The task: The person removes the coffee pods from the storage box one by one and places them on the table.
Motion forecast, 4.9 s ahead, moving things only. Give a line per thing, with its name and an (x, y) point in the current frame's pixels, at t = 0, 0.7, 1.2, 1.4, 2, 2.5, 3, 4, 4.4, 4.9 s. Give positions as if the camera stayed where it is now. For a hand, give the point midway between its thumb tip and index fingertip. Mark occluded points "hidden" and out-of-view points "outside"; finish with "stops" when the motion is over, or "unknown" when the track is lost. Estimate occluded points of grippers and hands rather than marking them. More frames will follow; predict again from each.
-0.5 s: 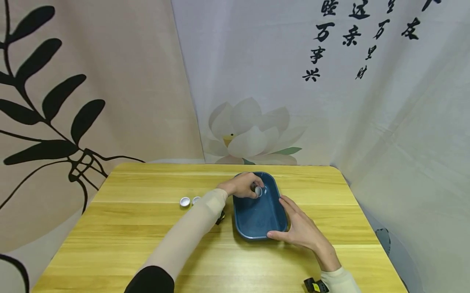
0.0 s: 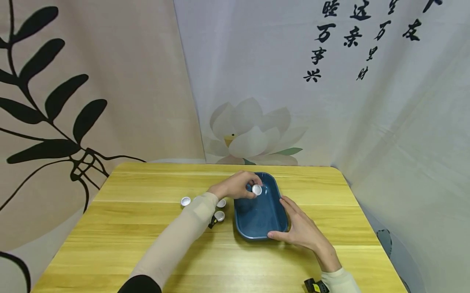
white coffee pod: (256, 190) (243, 191) (225, 193) (217, 194) (195, 199) (185, 204) (178, 209) (180, 213) stops
left hand: (254, 191) (241, 193) (224, 195) (216, 196) (195, 200) (184, 206) (178, 210) (179, 214) stops

